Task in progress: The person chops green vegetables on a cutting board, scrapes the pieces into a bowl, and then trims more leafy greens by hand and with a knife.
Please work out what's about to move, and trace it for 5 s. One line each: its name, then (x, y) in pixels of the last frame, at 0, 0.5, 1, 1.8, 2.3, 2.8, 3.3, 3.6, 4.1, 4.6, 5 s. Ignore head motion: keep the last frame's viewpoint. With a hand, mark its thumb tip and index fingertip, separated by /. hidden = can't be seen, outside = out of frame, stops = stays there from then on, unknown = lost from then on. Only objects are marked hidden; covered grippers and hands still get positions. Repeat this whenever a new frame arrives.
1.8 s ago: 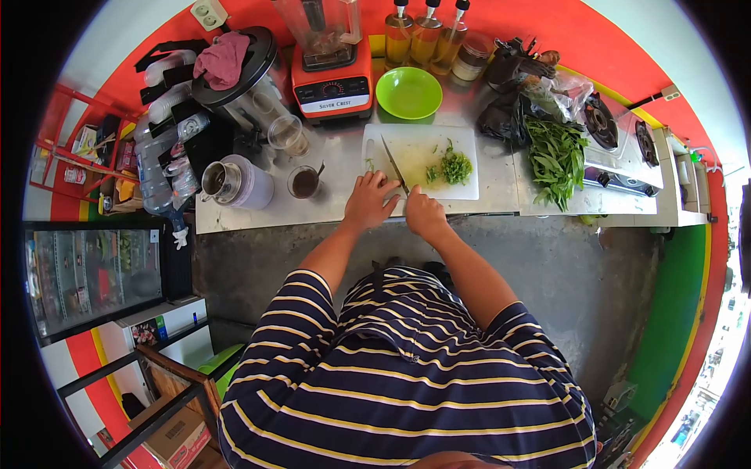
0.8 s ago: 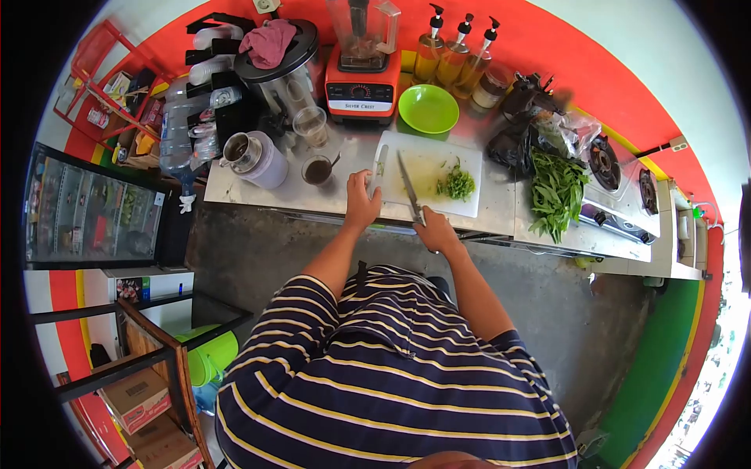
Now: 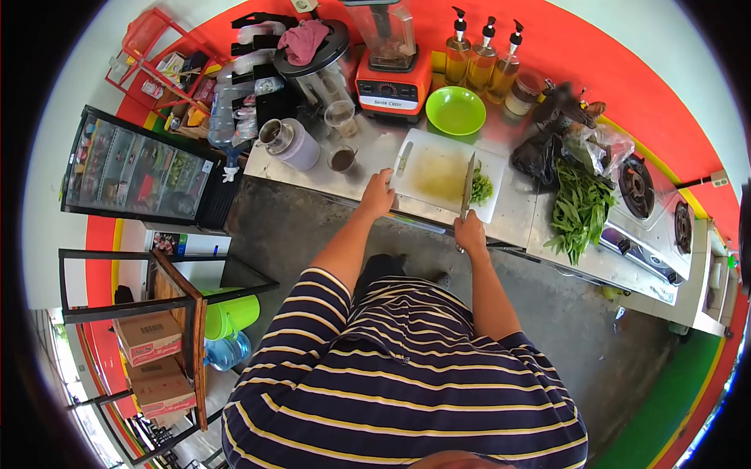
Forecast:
steel kitchen knife: (466, 197) (474, 196) (467, 191) (442, 182) (439, 178) (435, 175) (435, 171) (433, 177) (461, 185) (474, 194) (488, 205)
left hand: (392, 189)/(392, 168) (402, 166)/(406, 154) (419, 164)/(417, 161) (435, 178)/(437, 175) (430, 179)/(435, 175) (429, 177)/(432, 174) (431, 179)/(431, 173) (430, 178)/(430, 170) (440, 188)/(463, 171) (444, 186)/(471, 177) (436, 178)/(449, 150)
right hand: (457, 216)/(467, 214) (466, 215)/(477, 214) (462, 213)/(471, 213) (441, 210)/(451, 208) (440, 215)/(450, 204) (434, 211)/(444, 202) (436, 206)/(445, 197) (431, 206)/(441, 197) (459, 196)/(470, 195) (481, 220)/(492, 217) (492, 221)/(497, 225)

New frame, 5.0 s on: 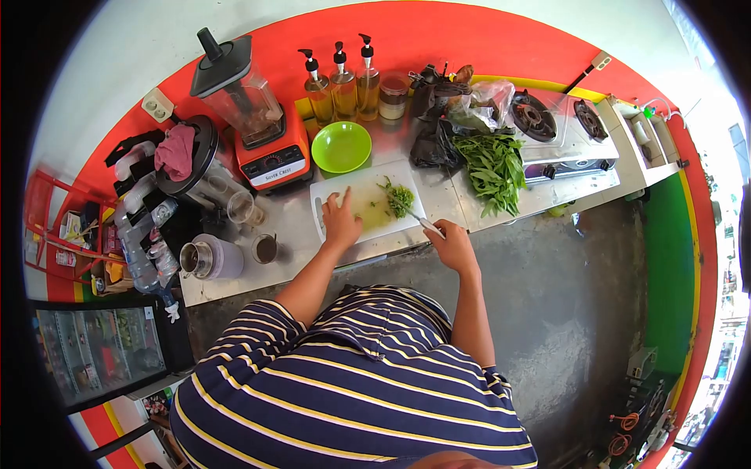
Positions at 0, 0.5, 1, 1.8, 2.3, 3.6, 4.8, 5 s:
steel kitchen knife: (417, 217) (419, 200) (425, 196) (410, 159) (366, 132) (397, 157) (377, 156) (374, 149)
white cutting board: (367, 203) (367, 205) (366, 215) (350, 201) (345, 222) (341, 206) (345, 198) (343, 200)
pile of chopped greens: (399, 199) (399, 199) (402, 204) (382, 171) (370, 181) (352, 162) (350, 161) (348, 154)
left hand: (356, 218)/(354, 188) (323, 228)/(310, 214) (332, 237)/(335, 234) (317, 240)/(323, 229) (334, 266)/(335, 255) (349, 243)/(348, 236) (361, 225)/(359, 222) (359, 228)/(357, 225)
right hand: (428, 229)/(434, 229) (427, 215)/(430, 219) (431, 212)/(429, 219) (425, 180)/(427, 179) (376, 147)/(383, 152) (406, 160)/(408, 158) (400, 151)/(401, 151) (394, 145)/(396, 147)

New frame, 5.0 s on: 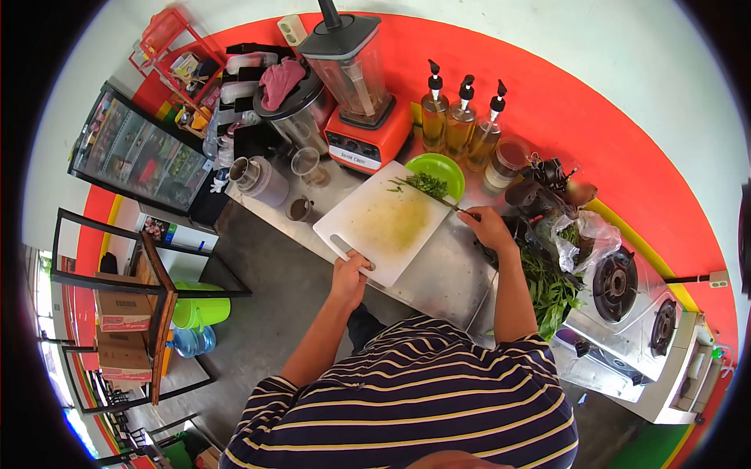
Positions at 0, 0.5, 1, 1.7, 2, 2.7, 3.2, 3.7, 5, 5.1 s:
steel kitchen knife: (442, 202) (417, 222) (434, 205) (450, 204) (434, 199) (425, 176) (418, 184) (431, 217) (447, 286) (441, 292)
white cutting board: (385, 223) (385, 224) (383, 225) (380, 224) (375, 223) (385, 214) (381, 209) (388, 201) (402, 272) (400, 271)
left hand: (366, 259)/(365, 255) (369, 258)/(373, 251) (366, 259)/(369, 253) (352, 257)/(357, 254) (345, 250)/(348, 251) (334, 221)/(337, 225) (329, 206)/(325, 212) (339, 194)/(334, 201) (360, 255)/(362, 262) (361, 255)/(363, 261)
right hand: (461, 213)/(465, 215) (439, 236)/(445, 240) (444, 214)/(449, 220) (458, 216)/(465, 224) (446, 213)/(454, 218) (439, 187)/(436, 198) (435, 187)/(429, 207) (450, 236)/(446, 253) (440, 313)/(452, 313) (435, 315)/(449, 313)

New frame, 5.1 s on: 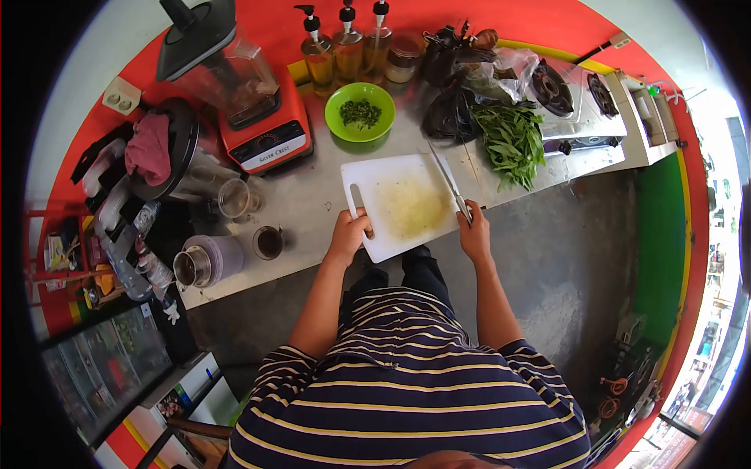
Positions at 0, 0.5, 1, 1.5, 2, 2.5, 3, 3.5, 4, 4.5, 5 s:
steel kitchen knife: (453, 188) (427, 183) (424, 177) (449, 190) stops
white cutting board: (401, 205) (380, 188) stops
black plastic bag: (451, 116) (451, 116) (451, 116) (451, 116) (452, 117) (444, 119) (441, 118) (437, 126) (439, 119) (443, 121) (447, 122)
left hand: (367, 221)/(374, 223) (337, 207)/(339, 205) (344, 201)/(344, 194) (420, 170)/(426, 166) (483, 126)/(489, 112) (464, 125)/(450, 107) (465, 131)/(459, 122) (458, 130)/(453, 127) (464, 123)/(463, 116) (458, 125)/(453, 123) (499, 114)/(493, 103)
right hand: (461, 209)/(467, 199) (433, 215)/(440, 200) (435, 206)/(440, 192) (496, 180)/(497, 173) (497, 127)/(496, 116) (483, 105)/(479, 90) (474, 119)/(469, 111) (473, 120)/(468, 115) (468, 121)/(464, 108) (484, 113)/(484, 108) (511, 108)/(510, 102)

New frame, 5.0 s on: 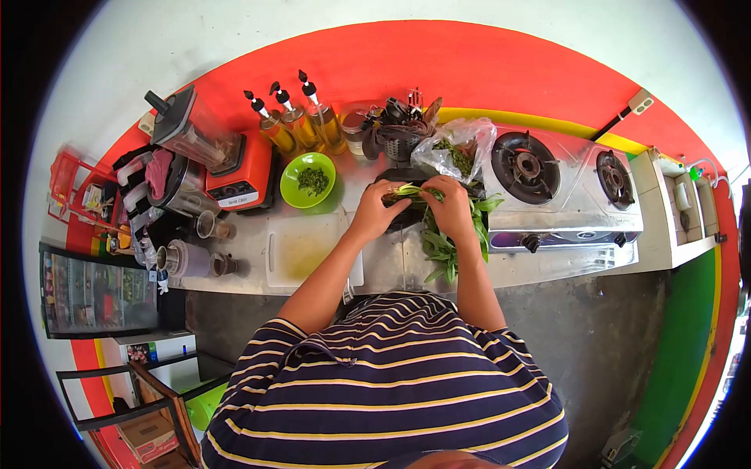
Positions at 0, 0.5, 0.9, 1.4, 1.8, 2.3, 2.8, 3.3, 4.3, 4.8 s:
steel kitchen knife: (341, 268) (341, 268) (341, 268) (341, 268) (341, 268) (341, 268) (340, 253) (336, 267) (318, 253) (343, 252)
small bunch of long leafy stalks: (413, 192) (424, 182) (421, 168) (381, 167) (307, 202) (254, 266) (278, 278) (270, 280) (272, 277) (266, 271)
left hand: (408, 198)/(406, 185) (413, 168)/(412, 163) (398, 150)/(400, 141) (331, 132)/(330, 123) (280, 167)/(276, 160) (247, 220)/(246, 215) (289, 247)/(287, 237) (300, 258)/(302, 251) (302, 258)/(303, 252) (295, 253)/(294, 245)
right hand: (424, 191)/(426, 184) (439, 197)/(444, 181) (444, 209)/(450, 197) (445, 211)/(448, 203) (434, 195)/(437, 188) (335, 224)/(336, 220) (335, 278)/(354, 268) (333, 281)/(344, 279) (314, 275)/(326, 279) (333, 272)/(347, 274)

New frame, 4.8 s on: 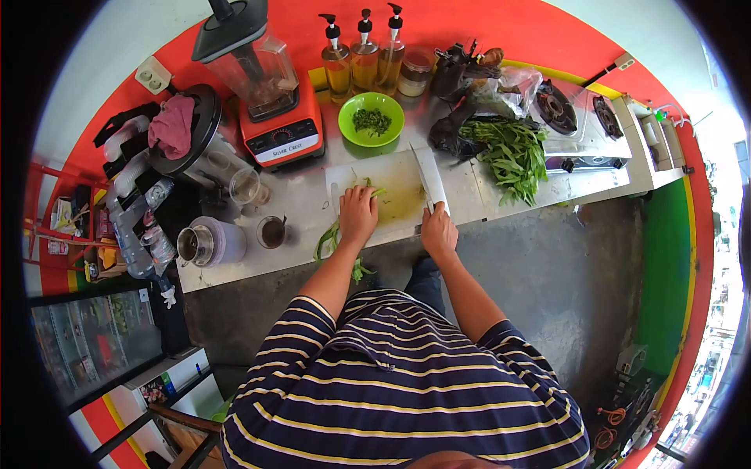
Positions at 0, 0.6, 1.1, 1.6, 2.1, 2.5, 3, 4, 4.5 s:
steel kitchen knife: (425, 188) (424, 174) (424, 170) (424, 168) (427, 175) stops
small bunch of long leafy stalks: (340, 225) (340, 226) (340, 225) (350, 220) (385, 189) (378, 178) (368, 189) (351, 222) (331, 234)
left hand: (376, 196)/(373, 187) (376, 196)/(373, 186) (373, 197)/(372, 188) (385, 183)/(383, 174) (410, 155)/(408, 148) (412, 158)/(412, 152) (392, 161)/(392, 151) (338, 213)/(336, 200) (325, 223)/(321, 211)
right hand: (425, 207)/(436, 207) (432, 202)/(437, 190) (423, 191)/(421, 186) (428, 180)/(428, 173) (428, 119)/(427, 103) (424, 120)/(426, 94) (429, 136)/(427, 114) (400, 176)/(391, 170) (356, 204)/(347, 201)

